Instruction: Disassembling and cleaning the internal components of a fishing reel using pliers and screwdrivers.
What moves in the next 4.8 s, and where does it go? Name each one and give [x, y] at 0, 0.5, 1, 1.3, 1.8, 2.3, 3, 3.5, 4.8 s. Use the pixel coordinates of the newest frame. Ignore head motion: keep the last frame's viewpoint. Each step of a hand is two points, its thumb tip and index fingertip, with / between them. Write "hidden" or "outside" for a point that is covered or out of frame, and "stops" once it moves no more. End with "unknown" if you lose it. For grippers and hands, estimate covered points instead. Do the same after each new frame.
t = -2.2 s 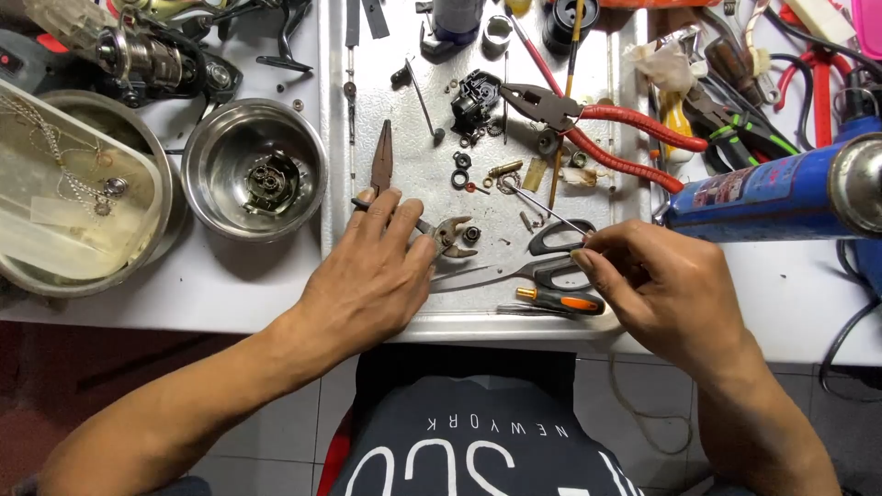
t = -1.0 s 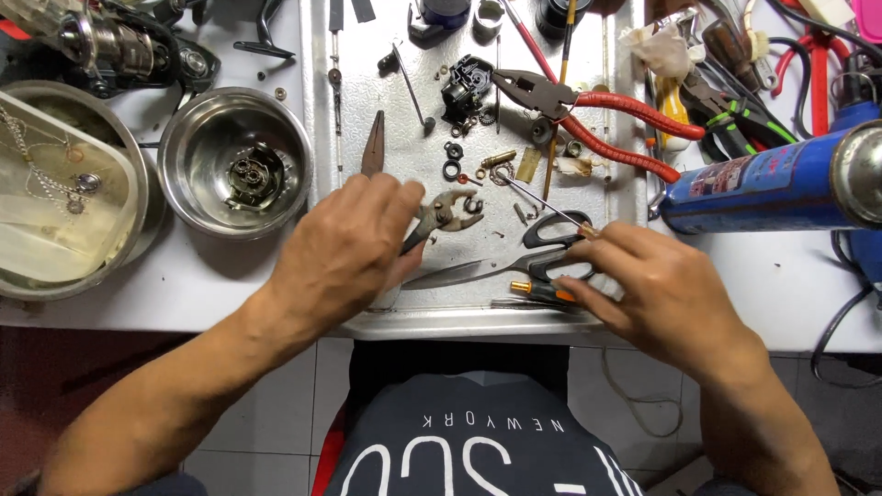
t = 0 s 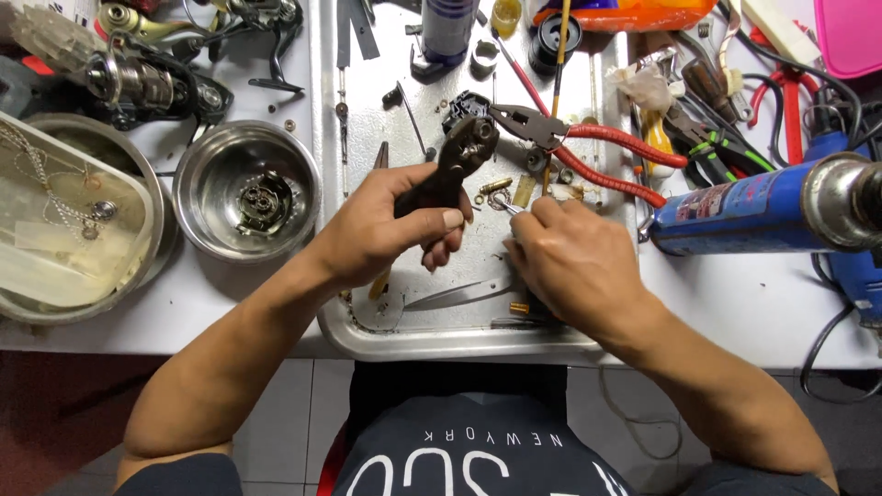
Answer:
dark metal slip-joint pliers: [444, 179] [447, 211] [464, 216] [464, 219] [464, 222] [462, 223] [459, 223] [435, 195] [436, 205]
small orange and black screwdriver: [531, 310] [531, 310] [531, 310] [531, 310] [531, 310] [531, 310] [531, 310] [531, 310] [530, 277]
small round metal gear with bearing: [482, 131] [487, 171] [499, 185] [498, 187] [499, 190] [496, 192] [494, 191] [459, 148] [460, 163]
left hand: [462, 216]/[466, 220] [459, 248]/[464, 253] [472, 249]/[473, 257] [474, 246]/[475, 257] [475, 246]/[472, 255] [472, 247]/[468, 250] [466, 246]/[460, 244] [467, 229]/[461, 226] [474, 249]/[469, 244]
right hand: [513, 246]/[523, 236] [502, 247]/[525, 234] [545, 213]/[546, 198] [529, 208]/[526, 194] [509, 208]/[518, 197] [504, 206]/[515, 205] [503, 208]/[509, 214] [516, 221]/[511, 229] [534, 294]/[541, 268]

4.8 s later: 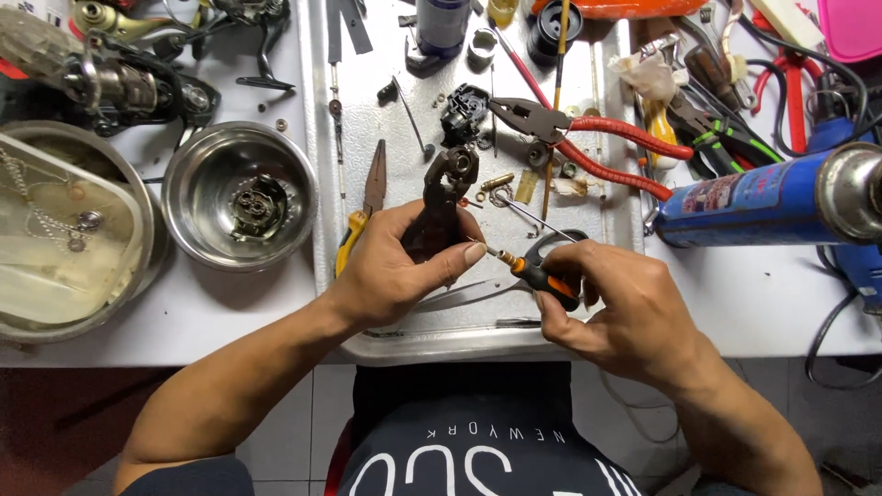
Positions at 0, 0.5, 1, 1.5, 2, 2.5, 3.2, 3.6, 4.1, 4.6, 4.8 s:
dark metal slip-joint pliers: [440, 207] [442, 218] [459, 241] [446, 266] [441, 265] [445, 257] [456, 252] [457, 251] [460, 250] [458, 248] [453, 252]
small orange and black screwdriver: [537, 277] [532, 276] [565, 268] [538, 247] [523, 247] [515, 247] [524, 238] [518, 238] [510, 234] stops
small round metal gear with bearing: [463, 163] [473, 175] [503, 207] [480, 244] [476, 243] [473, 237] [481, 243] [481, 243] [481, 244] [481, 241] [500, 266]
left hand: [480, 251]/[475, 246] [480, 252]/[475, 252] [470, 291]/[461, 247] [443, 303]/[431, 272] [447, 300]/[419, 272] [437, 289]/[432, 239] [444, 260]/[421, 252] [443, 250]/[420, 251] [447, 248]/[420, 253] [440, 253]/[422, 251] [434, 263]/[416, 254]
right hand: [542, 295]/[549, 268] [539, 294]/[541, 277] [552, 279]/[550, 241] [529, 256]/[531, 237] [510, 256]/[518, 237] [503, 258]/[512, 239] [516, 243]/[527, 231] [508, 247]/[524, 235] [511, 240]/[526, 235] stops

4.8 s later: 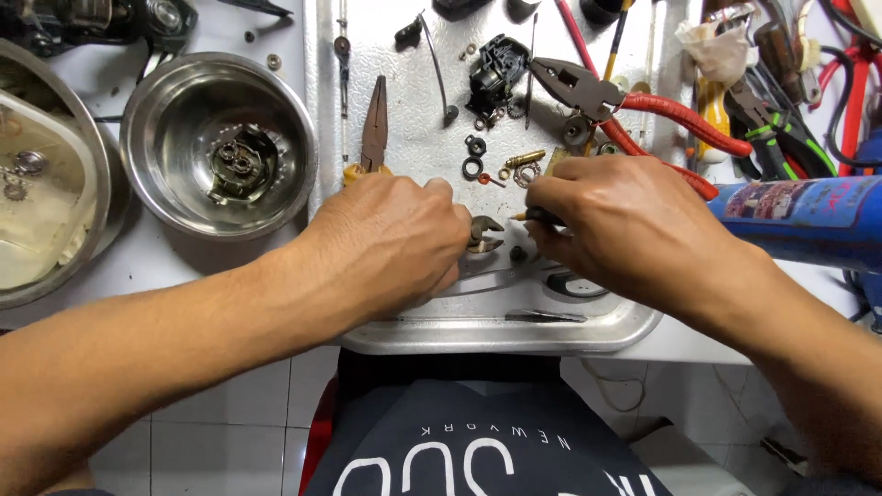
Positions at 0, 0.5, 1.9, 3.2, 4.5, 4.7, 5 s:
dark metal slip-joint pliers: [471, 236] [484, 251] [474, 246] [487, 245] stops
small orange and black screwdriver: [542, 216] [582, 252] [557, 248] [522, 267] [530, 261] [548, 257] [552, 247]
small round metal gear with bearing: [518, 255] [518, 255] [502, 246] stops
left hand: [449, 247]/[429, 234] [470, 264]/[443, 254] [434, 235]/[427, 253] [439, 247]/[423, 280] stops
right hand: [539, 225]/[558, 219] [575, 261]/[587, 249] [543, 259]/[553, 240] [529, 277]/[531, 273] [527, 284]/[537, 256] [540, 270]/[553, 265] [548, 250]/[548, 251]

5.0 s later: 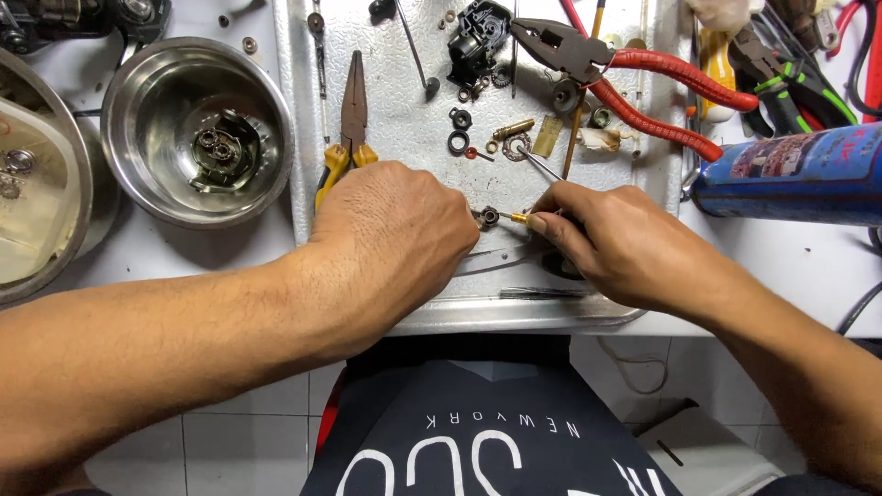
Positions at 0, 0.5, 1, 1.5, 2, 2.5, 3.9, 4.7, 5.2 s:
dark metal slip-joint pliers: [475, 219] [473, 212] [462, 215] [473, 210] [487, 208] [501, 172] [480, 154] [439, 212] [453, 210]
small orange and black screwdriver: [543, 220] [551, 221] [547, 224] [547, 223] [543, 223] [603, 187] [606, 181] [625, 200] [577, 214]
left hand: [423, 225]/[408, 261] [447, 211]/[408, 217] [421, 198]/[403, 220] [436, 195]/[402, 225] [447, 198]/[416, 234] [489, 189]/[481, 220] [483, 194]/[511, 182] [401, 198]/[384, 228] [423, 192]/[401, 200]
right hand: [538, 223]/[540, 225] [543, 236]/[556, 217] [539, 240]/[548, 219] [534, 236]/[554, 222] [531, 235]/[549, 221] [570, 190]/[580, 188] [576, 182]/[574, 193] [592, 195]/[600, 191] [568, 230]/[577, 201]

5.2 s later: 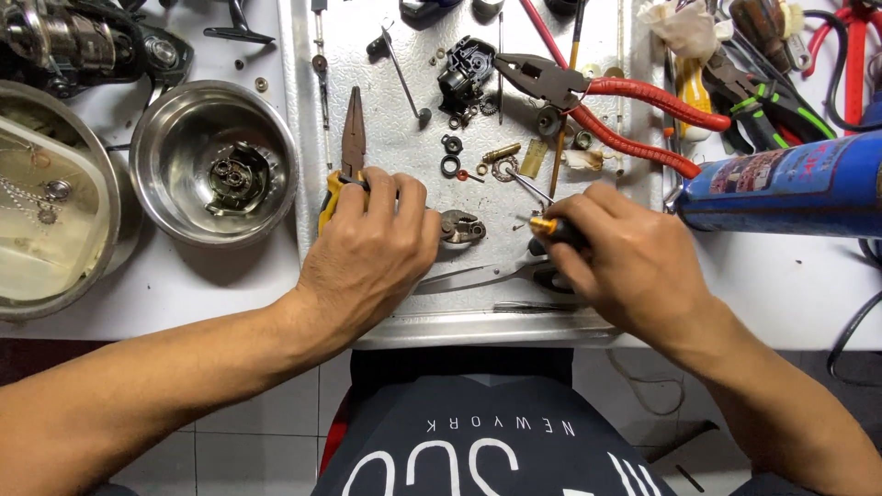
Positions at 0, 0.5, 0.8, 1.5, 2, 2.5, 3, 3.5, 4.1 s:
dark metal slip-joint pliers: [441, 227] [442, 230] [440, 228] [447, 232] [455, 230] [461, 233] [463, 228] [470, 230] [472, 232]
small orange and black screwdriver: [561, 230] [524, 243] [523, 240] [527, 238] [524, 238] [517, 235] [515, 246] [510, 250] [496, 250]
left hand: [413, 212]/[393, 220] [407, 209]/[394, 225] [403, 205]/[391, 236] [450, 257]/[389, 229] [433, 203]/[397, 227] [443, 206]/[402, 228] [429, 204]/[385, 242] [437, 218]/[403, 251] [434, 221]/[410, 251]
right hand: [553, 245]/[560, 217] [505, 259]/[534, 242] [508, 256]/[531, 238] [516, 251]/[532, 231] [514, 249]/[533, 233] [521, 250]/[522, 222] [516, 264]/[517, 241] [512, 261]/[513, 243] [503, 261]/[526, 266]

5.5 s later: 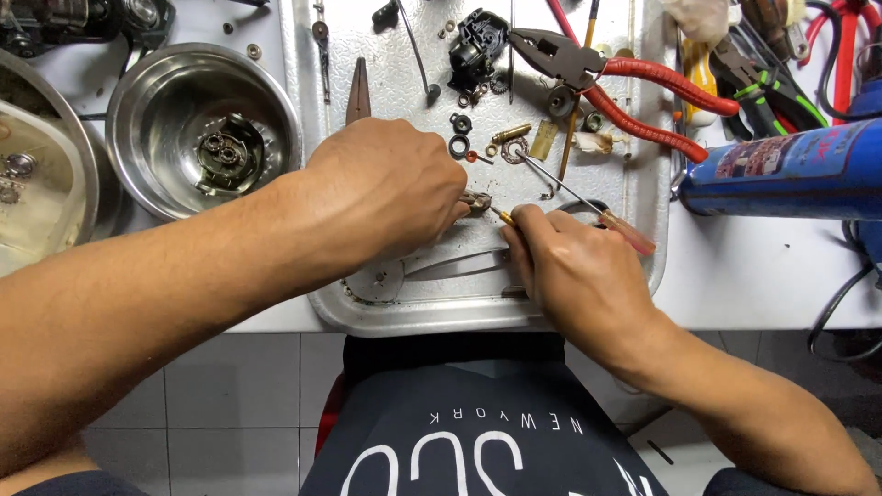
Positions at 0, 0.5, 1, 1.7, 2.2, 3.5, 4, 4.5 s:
dark metal slip-joint pliers: [464, 204] [455, 204] [458, 203] [459, 204] [457, 201] [463, 206] [441, 198] [462, 197]
small orange and black screwdriver: [513, 223] [507, 214] [533, 206] [534, 182] hidden [516, 187] [524, 201] [515, 200]
left hand: [468, 207]/[406, 206] [462, 211]/[401, 225] [449, 210]/[409, 222] [416, 205]/[409, 225] [426, 206]/[411, 224] [421, 198]/[407, 222] [398, 192]/[383, 219] [419, 184]/[404, 215]
right hand: [506, 233]/[533, 237] [500, 229]/[521, 228] [525, 216]/[525, 199] [547, 201]/[535, 195] [514, 204]/[517, 228] [530, 199]/[515, 185] [537, 214]/[540, 202] [531, 207]/[542, 203]

